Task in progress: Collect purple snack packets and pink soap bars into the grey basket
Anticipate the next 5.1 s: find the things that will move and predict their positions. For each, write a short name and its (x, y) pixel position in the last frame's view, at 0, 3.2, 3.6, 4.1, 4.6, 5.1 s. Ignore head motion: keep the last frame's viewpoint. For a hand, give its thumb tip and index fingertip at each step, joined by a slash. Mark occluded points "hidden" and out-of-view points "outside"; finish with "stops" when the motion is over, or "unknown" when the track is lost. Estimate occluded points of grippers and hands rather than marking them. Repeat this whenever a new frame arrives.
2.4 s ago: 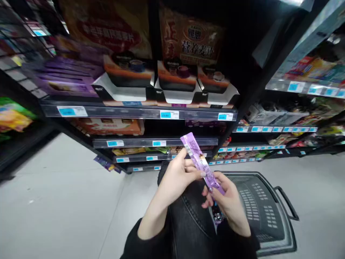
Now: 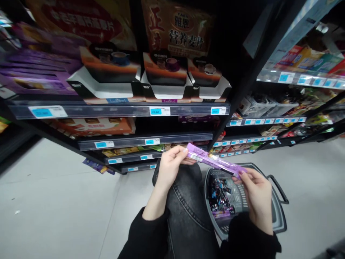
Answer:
purple snack stick packet: hidden (179, 147) (227, 192) (237, 180) (232, 167) (232, 165)
left hand: (189, 150)/(190, 156) (186, 148)/(180, 111) (234, 194)/(235, 160) (232, 196)/(241, 170) (225, 183)/(231, 166) (224, 181)/(233, 174)

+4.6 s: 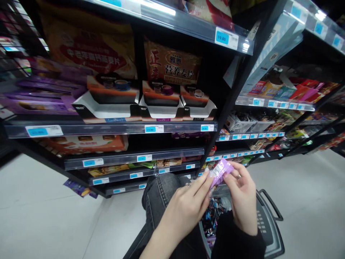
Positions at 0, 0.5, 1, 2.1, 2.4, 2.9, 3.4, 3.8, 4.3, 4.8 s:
purple snack stick packet: (215, 178) (214, 176) (212, 190) (198, 180) (196, 178) (190, 190) (183, 205) (176, 218) (179, 222) (182, 215)
left hand: (208, 193)/(213, 177) (207, 190)/(214, 184) (210, 189)/(214, 181) (192, 184)/(196, 172) (192, 185)/(195, 177) (181, 183)/(185, 185) (186, 180)/(194, 176) (176, 175)/(182, 173) (186, 175)/(193, 175) (187, 172)/(194, 172)
right hand: (224, 172)/(226, 163) (225, 168)/(226, 159) (225, 171)/(224, 165) (203, 181)/(201, 182) (203, 181)/(197, 181) (197, 186)/(188, 192) (193, 185)/(183, 189) (180, 194)/(177, 183) (184, 206)/(179, 194) (185, 212)/(181, 193)

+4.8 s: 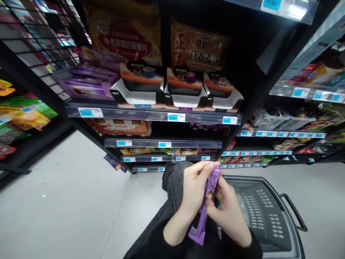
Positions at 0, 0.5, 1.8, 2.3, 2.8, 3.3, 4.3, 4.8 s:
purple snack stick packet: (206, 202) (197, 190) (221, 173) (231, 189) (234, 187) (233, 195) (263, 192) (255, 181)
left hand: (214, 162)/(221, 163) (200, 153)/(205, 155) (206, 169)/(199, 164) (230, 192)/(232, 200) (238, 187)/(237, 196) (244, 197)/(241, 201) (247, 218)/(256, 196) (229, 174)/(231, 169)
right hand: (207, 199)/(204, 181) (195, 216)/(193, 198) (247, 184)/(246, 183) (242, 181)/(240, 178) (251, 178)/(249, 175) (257, 176)/(254, 177) (302, 180)/(295, 185) (294, 193)/(292, 191)

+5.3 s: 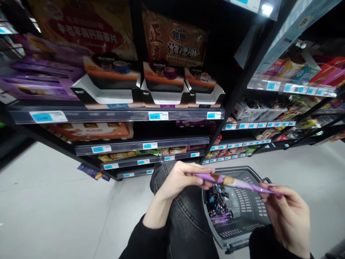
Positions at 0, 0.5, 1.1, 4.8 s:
purple snack stick packet: (236, 183) (225, 190) (239, 198) hidden
left hand: (206, 182)/(211, 171) (204, 195)/(211, 176) (216, 201)/(221, 185) (171, 129)/(184, 147)
right hand: (275, 193)/(271, 190) (258, 195)/(258, 193) (270, 202)/(271, 193) unknown

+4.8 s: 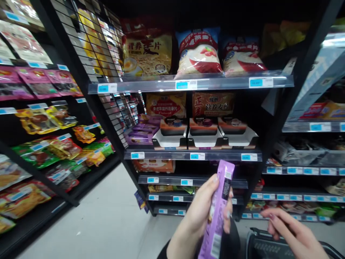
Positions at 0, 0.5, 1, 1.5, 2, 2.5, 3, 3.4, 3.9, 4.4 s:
purple snack stick packet: (217, 212) (249, 254) (256, 255) (257, 228) (243, 236) (237, 233) (234, 216) (229, 213) (224, 211) (228, 212)
left hand: (217, 176)/(227, 191) (251, 218)/(262, 238) (259, 226)/(262, 250) (256, 228)/(265, 215) (240, 214)/(247, 207) (237, 214)/(239, 212) (230, 205)/(234, 206) (224, 199)/(227, 199) (217, 192)/(218, 193) (229, 196)/(234, 200)

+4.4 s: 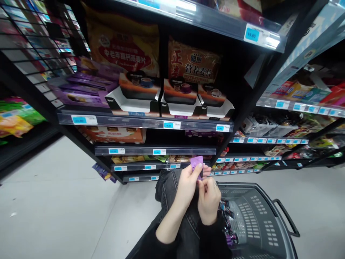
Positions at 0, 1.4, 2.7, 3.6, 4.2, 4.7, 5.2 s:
purple snack stick packet: (198, 175) (199, 170) (203, 169) (206, 180) (215, 182) (211, 184) (235, 189)
left hand: (201, 162)/(205, 164) (205, 164)/(204, 161) (208, 167)/(207, 164) (201, 163)/(199, 164) (209, 170)/(210, 178) (199, 162)/(201, 165) (211, 170)/(209, 171)
right hand: (200, 180)/(200, 189) (205, 191)/(202, 189) (214, 186)/(213, 187) (212, 186)/(216, 198) (212, 182)/(211, 184) (221, 204)/(214, 196) (262, 214)/(259, 202)

